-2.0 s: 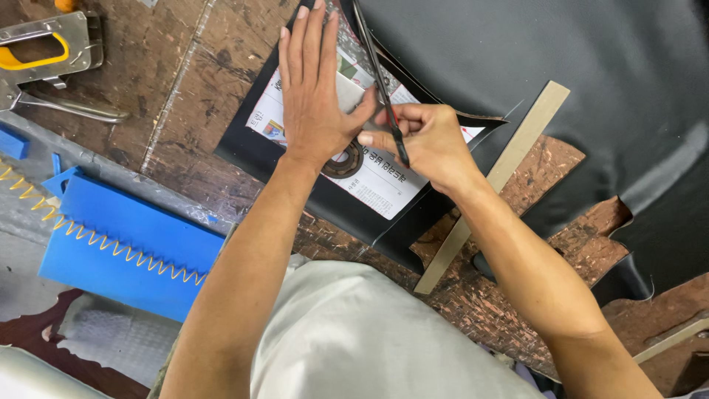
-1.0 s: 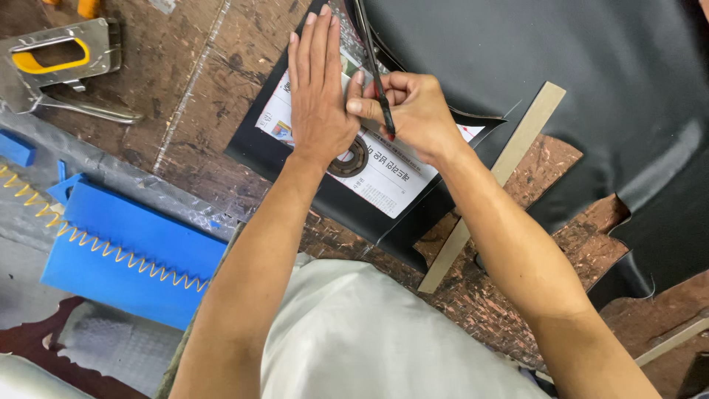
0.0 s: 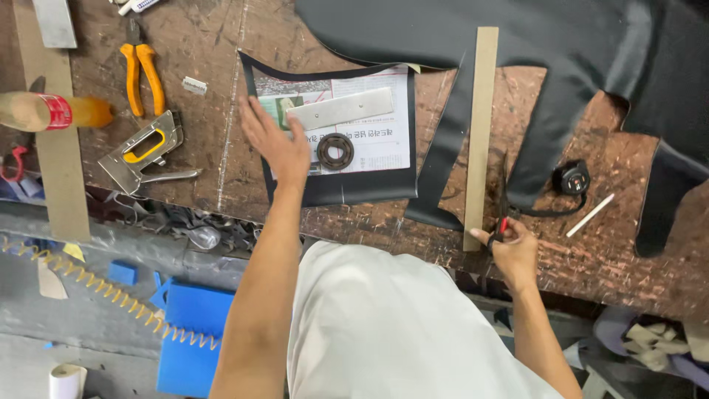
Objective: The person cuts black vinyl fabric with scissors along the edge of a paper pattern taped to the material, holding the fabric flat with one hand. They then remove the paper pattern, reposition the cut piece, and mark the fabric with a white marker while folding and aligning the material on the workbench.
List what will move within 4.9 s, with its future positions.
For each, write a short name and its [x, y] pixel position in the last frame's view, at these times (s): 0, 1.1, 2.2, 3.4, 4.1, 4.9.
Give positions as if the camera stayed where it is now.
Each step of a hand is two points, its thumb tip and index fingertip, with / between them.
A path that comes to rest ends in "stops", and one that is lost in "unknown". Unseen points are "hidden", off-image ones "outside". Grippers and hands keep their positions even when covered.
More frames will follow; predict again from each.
red and black handled scissors: [502, 207] [481, 211] stops
cut black vinyl piece with beige backing: [335, 135] [240, 152] [184, 150] [119, 157] [119, 157] [180, 138]
newspaper pattern: [338, 124] [277, 139] [277, 139] [277, 139] [334, 127] [449, 129]
flat rectangular metal plate: [340, 109] [340, 109] [340, 109] [371, 161] [347, 182] [347, 182]
round dark metal bearing: [335, 152] [335, 152] [400, 155] [421, 159] stops
left hand: [290, 118]/[250, 98] [224, 166]/[202, 143] [217, 185]/[181, 143] [276, 176]/[262, 139] [300, 231]/[304, 174] [201, 180]/[216, 184]
right hand: [477, 232]/[497, 225] [261, 208]/[277, 142] [368, 156]/[387, 131] [383, 170]/[397, 166] [409, 157]/[421, 151] [411, 160]/[437, 147]

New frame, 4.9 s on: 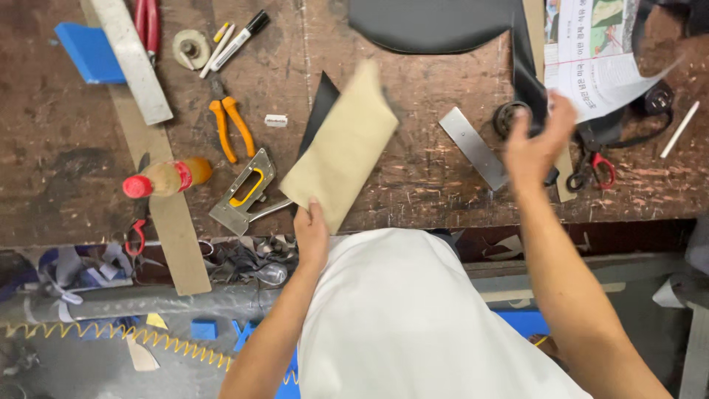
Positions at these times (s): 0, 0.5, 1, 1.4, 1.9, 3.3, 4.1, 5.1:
cut black vinyl piece with beige backing: [341, 146] [365, 162] [398, 164] [401, 159] [397, 159] [391, 162] stops
newspaper pattern: [598, 58] [606, 75] stops
flat rectangular metal plate: [474, 150] [474, 150] [474, 150] [474, 150] [474, 150] [474, 136] [453, 143] [399, 143]
left hand: [317, 197]/[325, 199] [339, 188]/[334, 185] [341, 166]/[334, 167] [341, 154]/[329, 147] [341, 154]/[325, 133] [362, 158]/[354, 132] [364, 157]/[373, 129] [379, 164]/[376, 125]
right hand: [520, 116]/[550, 94] [413, 151]/[417, 121] [441, 173]/[447, 156] [444, 165]/[452, 151] [444, 162]/[452, 148] [475, 160]/[493, 140] [472, 151]/[466, 141] [498, 137]/[523, 97]

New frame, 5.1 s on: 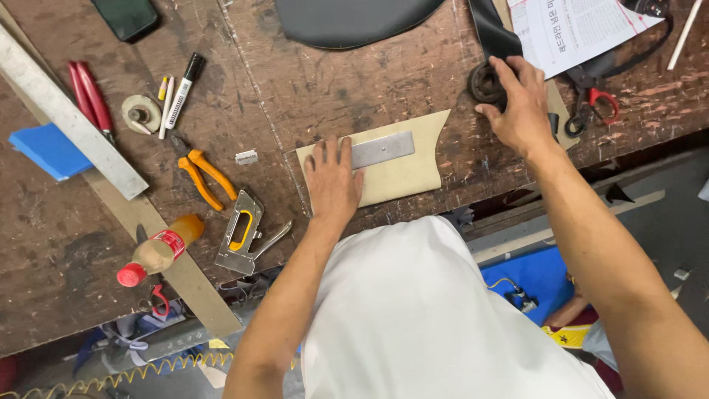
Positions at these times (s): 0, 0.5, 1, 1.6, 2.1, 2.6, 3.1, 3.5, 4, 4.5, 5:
red and black handled scissors: [584, 86] [584, 86] [584, 86] [597, 108] [622, 117] [505, 220] [428, 227] [423, 237] [425, 242] [427, 243] [433, 242]
round dark metal bearing: [487, 83] [423, 121] [382, 150] stops
left hand: [362, 174]/[346, 137] [360, 169]/[348, 140] [376, 165]/[360, 135] [437, 160]/[440, 126] [438, 168]/[444, 128] [438, 178]/[439, 131] [433, 191]/[432, 135] stops
right hand: [477, 109]/[492, 60] [421, 146]/[428, 95] [487, 132]/[492, 105] [584, 125]/[603, 93] [616, 152]/[630, 108] [475, 257]/[479, 240] [390, 253]/[403, 255] [384, 257]/[393, 263] [384, 265]/[391, 267] stops

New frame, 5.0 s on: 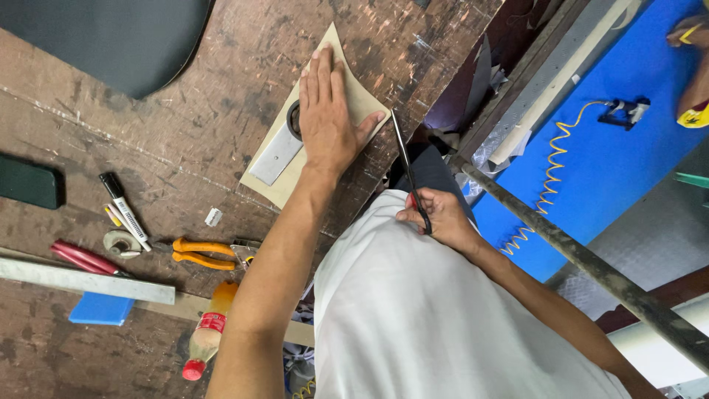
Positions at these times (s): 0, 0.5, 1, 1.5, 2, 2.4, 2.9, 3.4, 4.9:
red and black handled scissors: [409, 173] [457, 46] outside stops
cut black vinyl piece with beige backing: [316, 124] [317, 130] [320, 124] [308, 131] [309, 130] [314, 125] [316, 129] [243, 97] [307, 113]
flat rectangular metal plate: [280, 152] [280, 152] [280, 152] [283, 137] [244, 51] outside stops
round dark metal bearing: [300, 120] [300, 120] [300, 120] [306, 102] [256, 6] outside outside outside hidden
left hand: [383, 116]/[335, 61] [311, 74]/[299, 55] [264, 130]/[253, 114] [313, 147]/[291, 141] [316, 150]/[268, 134] [281, 143]/[260, 125] [275, 137]/[259, 120] [264, 162]/[258, 153] [333, 160]/[324, 150]
right hand: [399, 216]/[407, 212] [448, 110]/[478, 52] [388, 95]/[366, 38] [321, 126]/[276, 109] [277, 37]/[234, 24] [315, 57]/[296, 41] [316, 53]/[311, 48] [345, 54]/[345, 52] [401, 75]/[391, 58]

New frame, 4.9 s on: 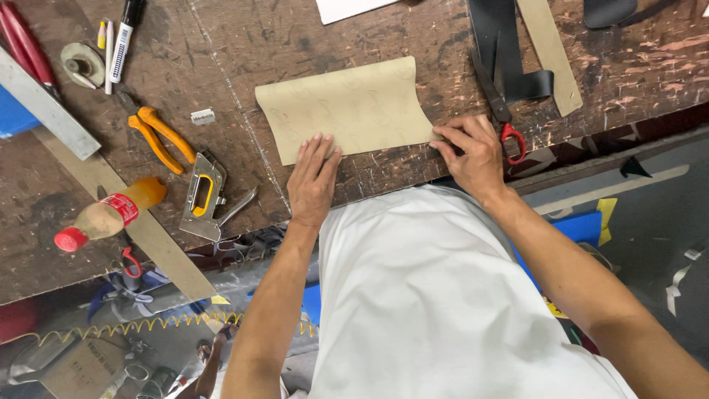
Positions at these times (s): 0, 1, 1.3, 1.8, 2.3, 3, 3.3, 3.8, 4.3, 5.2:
red and black handled scissors: [500, 111] [500, 111] [500, 111] [500, 111] [500, 111] [500, 111] [500, 111] [500, 111] [500, 111] [489, 178]
round dark metal bearing: hidden outside outside [352, 129] [346, 126] stops
left hand: [337, 160]/[338, 148] [336, 165]/[336, 156] [335, 161]/[327, 159] [325, 155]/[319, 155] [349, 147]/[347, 136] [398, 129]/[407, 107] [400, 116]/[409, 94] [399, 112]/[404, 93] [397, 114]/[408, 74] [400, 115]/[408, 78]
right hand: [433, 145]/[437, 129] [403, 10]/outside [397, 9]/outside [357, 155]/[336, 116] [414, 179]/[408, 151] [403, 186]/[402, 146] [405, 185]/[403, 145] [410, 180]/[404, 143] [426, 168]/[422, 135] [505, 220]/[494, 191]

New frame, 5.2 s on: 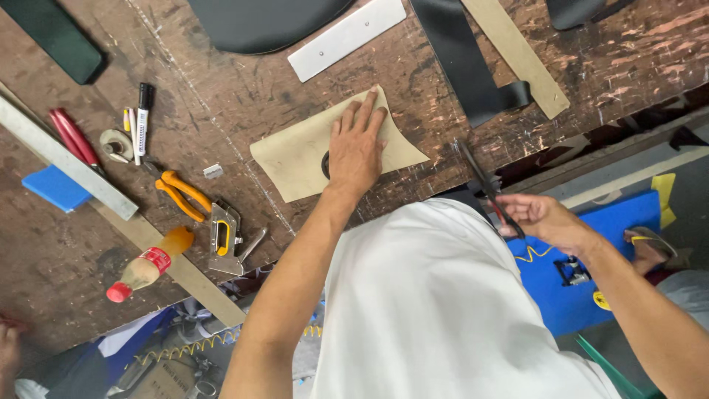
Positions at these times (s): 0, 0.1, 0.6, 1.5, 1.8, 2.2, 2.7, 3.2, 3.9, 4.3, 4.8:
red and black handled scissors: [487, 188] [485, 201] [448, 193] [434, 192] [427, 194] [430, 193] [429, 196] [424, 196] [411, 189] [406, 186] [403, 179]
left hand: [383, 146]/[382, 113] [382, 145]/[383, 116] [384, 146]/[386, 123] [383, 147]/[387, 123] [383, 147]/[386, 123] [382, 147]/[385, 124] [382, 147]/[384, 124] [381, 147]/[383, 116] [380, 146]/[378, 102] [379, 146]/[377, 99] [377, 147]/[373, 96]
right hand: [506, 231]/[493, 202] [508, 244]/[492, 220] [493, 212]/[446, 219] [457, 218]/[425, 212] [421, 223]/[421, 208] [415, 222]/[427, 209] [411, 220]/[425, 210] [406, 221]/[419, 210] [391, 213]/[408, 205] [386, 208]/[400, 201] [381, 202]/[397, 195]

